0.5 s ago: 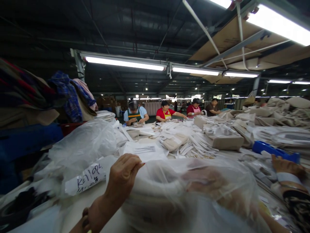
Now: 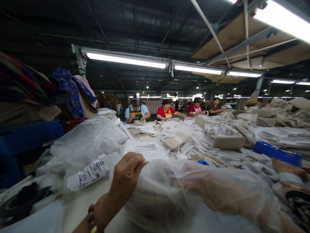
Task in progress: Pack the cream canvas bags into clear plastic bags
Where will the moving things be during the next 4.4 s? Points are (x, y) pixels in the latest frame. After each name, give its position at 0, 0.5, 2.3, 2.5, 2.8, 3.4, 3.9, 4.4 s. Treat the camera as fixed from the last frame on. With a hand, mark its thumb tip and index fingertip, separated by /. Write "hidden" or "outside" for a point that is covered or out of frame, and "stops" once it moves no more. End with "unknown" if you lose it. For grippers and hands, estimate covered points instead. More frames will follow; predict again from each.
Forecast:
clear plastic bag with printed warning: (186, 193) (181, 195) (175, 195) (177, 195) (174, 196) (177, 196) (174, 196) (176, 190)
left hand: (145, 159)/(146, 166) (144, 162)/(147, 167) (145, 171)/(156, 161) (153, 172)/(159, 167) (160, 163)/(159, 171) (169, 208)/(168, 176) (157, 184)/(163, 179) (155, 181)/(161, 176)

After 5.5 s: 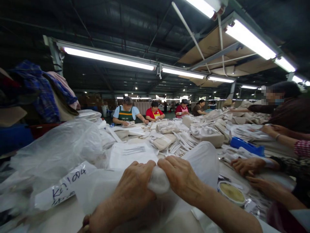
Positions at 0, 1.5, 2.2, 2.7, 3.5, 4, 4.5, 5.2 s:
cream canvas bag: (153, 197) (142, 192) (140, 204) (141, 203) (141, 205) (131, 178) (149, 223) (152, 230)
clear plastic bag with printed warning: (162, 188) (150, 186) (142, 197) (143, 198) (143, 201) (138, 172) outside outside
left hand: (147, 189)/(153, 179) (146, 161)/(132, 160) (128, 166)/(115, 168) (125, 177)/(113, 190) (122, 187)/(102, 199) (110, 158)/(107, 166) outside outside
right hand: (163, 167)/(158, 170) (150, 172)/(156, 166) (148, 170)/(154, 167) (147, 172)/(156, 168) (150, 172)/(160, 172) (146, 160)/(151, 167) outside outside

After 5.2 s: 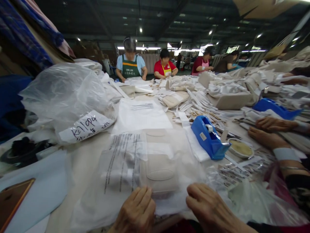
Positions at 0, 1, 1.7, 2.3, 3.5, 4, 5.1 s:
cream canvas bag: (159, 163) (157, 156) stops
clear plastic bag with printed warning: (145, 172) (148, 168) (153, 165) (148, 166) (147, 164) (147, 163) hidden
left hand: (146, 208)/(154, 205) (152, 186)/(149, 198) (154, 173)/(148, 183) (122, 188)/(130, 189) (88, 178)/(89, 187) (93, 185)/(87, 173) unknown
right hand: (190, 201)/(191, 212) (210, 177)/(207, 186) (199, 172)/(195, 166) (165, 190)/(156, 177) (164, 188)/(155, 178) (163, 188)/(154, 177) (219, 133)/(221, 140)

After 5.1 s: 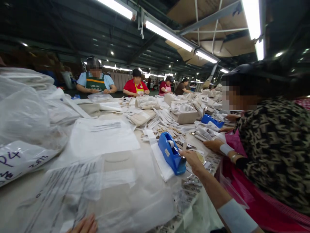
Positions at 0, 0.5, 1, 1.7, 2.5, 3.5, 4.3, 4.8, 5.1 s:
clear plastic bag with printed warning: hidden hidden (95, 202) (92, 207) (94, 207) hidden hidden (95, 209) (91, 209)
strip of clear tape: (185, 146) (187, 169) (161, 182) (107, 210) hidden hidden hidden hidden hidden
strip of clear tape: hidden hidden hidden hidden hidden (183, 147) (188, 161) (146, 188) (102, 216)
right hand: (178, 148)/(180, 154) (190, 169)/(188, 174) (188, 181)/(188, 185) (108, 216)/(114, 217) outside (177, 151)/(177, 156) (188, 163)/(190, 170) (159, 198)/(167, 205) (106, 219)/(114, 219)

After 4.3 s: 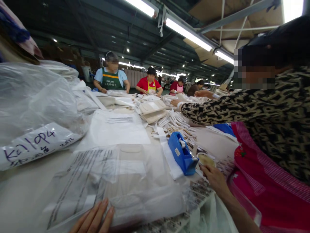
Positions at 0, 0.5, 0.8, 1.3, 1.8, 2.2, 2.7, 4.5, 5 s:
clear plastic bag with printed warning: hidden (113, 190) (110, 190) (113, 187) (104, 192) (106, 191) (110, 190) hidden hidden
strip of clear tape: (199, 163) (158, 181) (119, 197) (120, 198) hidden hidden hidden hidden hidden
strip of clear tape: hidden hidden hidden hidden hidden hidden hidden (199, 146) (198, 167)
right hand: (199, 165)/(201, 172) (172, 192)/(178, 200) (122, 200)/(129, 202) (124, 192)/(137, 183) (121, 223)/(111, 208) (121, 223)/(111, 206) (124, 219)/(111, 205) (196, 150)/(195, 156) (199, 169)/(199, 176)

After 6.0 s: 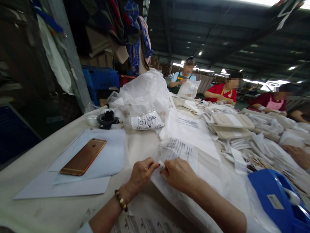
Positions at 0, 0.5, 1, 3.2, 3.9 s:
cream canvas bag: (201, 175) (201, 175) (189, 174) (198, 173) (198, 173)
clear plastic bag with printed warning: (194, 178) (193, 182) (186, 178) (182, 178) (188, 183)
left hand: (158, 163)/(153, 171) (158, 162)/(153, 168) (158, 167)/(148, 159) outside outside
right hand: (165, 168)/(167, 171) (163, 165)/(174, 166) (223, 164)/(220, 170) unknown

